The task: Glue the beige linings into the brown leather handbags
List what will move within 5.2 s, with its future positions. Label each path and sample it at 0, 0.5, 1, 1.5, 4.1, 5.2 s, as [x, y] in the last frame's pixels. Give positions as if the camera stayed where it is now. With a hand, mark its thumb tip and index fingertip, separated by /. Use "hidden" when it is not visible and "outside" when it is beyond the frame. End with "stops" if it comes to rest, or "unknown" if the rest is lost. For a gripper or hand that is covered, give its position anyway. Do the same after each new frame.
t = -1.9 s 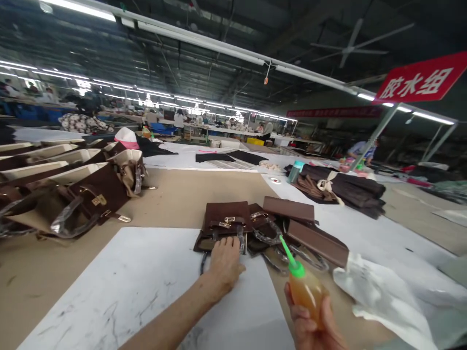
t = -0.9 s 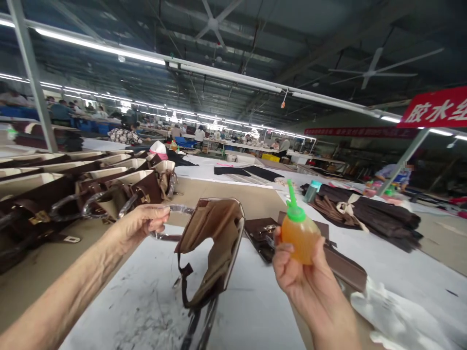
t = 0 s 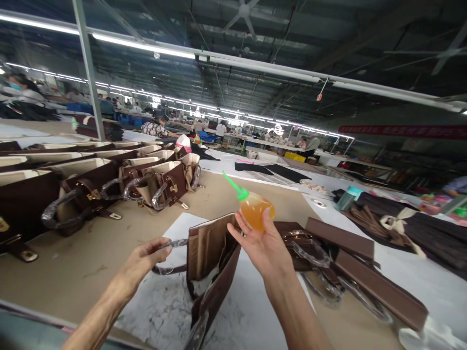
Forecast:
brown leather handbag with beige lining: [213, 267] [220, 274] [214, 271] [195, 293] [175, 299] [180, 291]
amber glue bottle with green nozzle: [255, 211] [271, 219] [267, 220] [259, 221] [326, 281] [293, 280]
left hand: [173, 246]/[170, 243] [207, 279]/[241, 282] [188, 285]/[190, 302] [170, 268]/[142, 293] [202, 241]/[202, 237] [206, 248]/[212, 243]
right hand: [269, 208]/[257, 208] [283, 216]/[269, 215] [279, 217]/[267, 215] [270, 218]/[263, 211] [334, 290]/[323, 268] [294, 290]/[303, 263]

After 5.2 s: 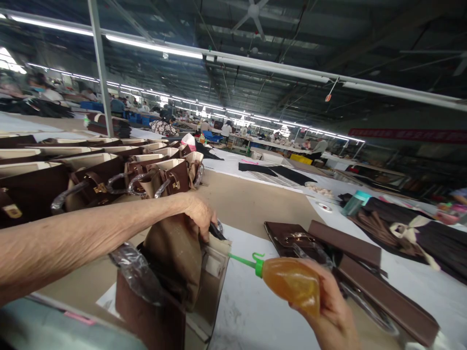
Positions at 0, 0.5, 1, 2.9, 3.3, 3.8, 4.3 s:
brown leather handbag with beige lining: [177, 284] [176, 286] [181, 289] [177, 278] [173, 298] [172, 300] [171, 303]
amber glue bottle with green nozzle: [290, 280] [288, 269] [286, 278] [268, 301] [251, 276] [247, 274] [248, 284]
left hand: [204, 244]/[211, 239] [203, 243]/[204, 239] [207, 244]/[208, 241] [189, 230]/[200, 233] [187, 258]/[192, 260] [182, 266]/[192, 264] [184, 270]/[191, 266]
right hand: [290, 291]/[301, 263] [285, 281]/[299, 255] [285, 290]/[295, 261] [272, 303]/[270, 289] [252, 279]/[259, 261] [245, 279]/[251, 262] [249, 285]/[253, 273]

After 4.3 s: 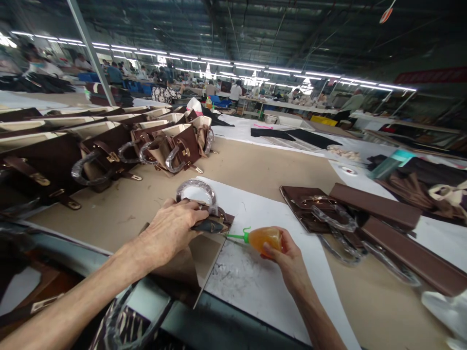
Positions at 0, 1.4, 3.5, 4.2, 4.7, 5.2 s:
brown leather handbag with beige lining: [191, 255] [191, 254] [196, 215] [213, 221] [224, 221] [219, 237]
amber glue bottle with green nozzle: [265, 241] [251, 290] [463, 286] [433, 253] hidden hidden
left hand: [200, 228]/[207, 225] [199, 232]/[208, 224] [219, 189]/[226, 189] [237, 233]/[233, 214] [222, 233]/[226, 235] [187, 241]/[200, 239]
right hand: [266, 242]/[270, 231] [253, 298]/[257, 270] outside/[466, 281] outside/[428, 243] unknown

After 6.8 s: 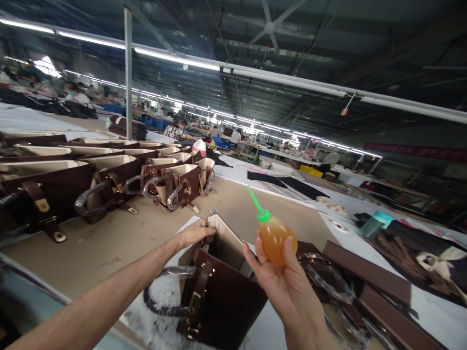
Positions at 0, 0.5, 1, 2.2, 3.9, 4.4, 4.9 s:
brown leather handbag with beige lining: [223, 287] [188, 293] [169, 314] [164, 329] hidden hidden hidden
amber glue bottle with green nozzle: [275, 238] [309, 278] [299, 294] [284, 301] outside [276, 323] [266, 300]
left hand: [217, 233]/[217, 237] [223, 228]/[224, 226] [215, 267]/[220, 260] [213, 273]/[216, 266] unknown
right hand: [288, 234]/[279, 231] [323, 281]/[309, 267] [297, 305]/[309, 276] [285, 311]/[293, 282] outside [281, 332]/[286, 306] [263, 307]/[272, 287]

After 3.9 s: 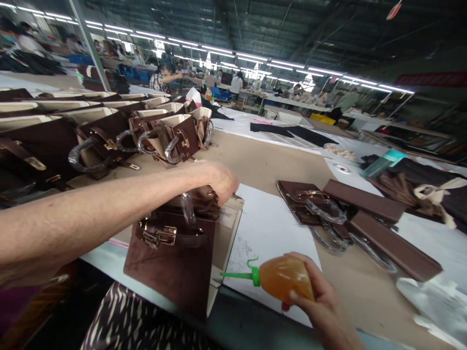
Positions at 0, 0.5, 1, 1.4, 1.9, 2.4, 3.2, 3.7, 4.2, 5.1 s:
brown leather handbag with beige lining: hidden hidden hidden [189, 218] [182, 229] [180, 232] [180, 234] [178, 236] [180, 232] [180, 226]
amber glue bottle with green nozzle: [284, 279] [274, 238] [266, 224] [260, 229] [260, 235] [261, 242] [259, 258] [257, 274] [258, 272] [256, 258]
right hand: [287, 284]/[288, 257] [277, 243]/[284, 227] [263, 228]/[271, 214] [258, 234]/[266, 219] [261, 239]/[266, 225] [263, 243]/[264, 232] [261, 262]/[261, 245] [261, 281]/[261, 254] [263, 273]/[260, 256] [254, 263]/[263, 245]

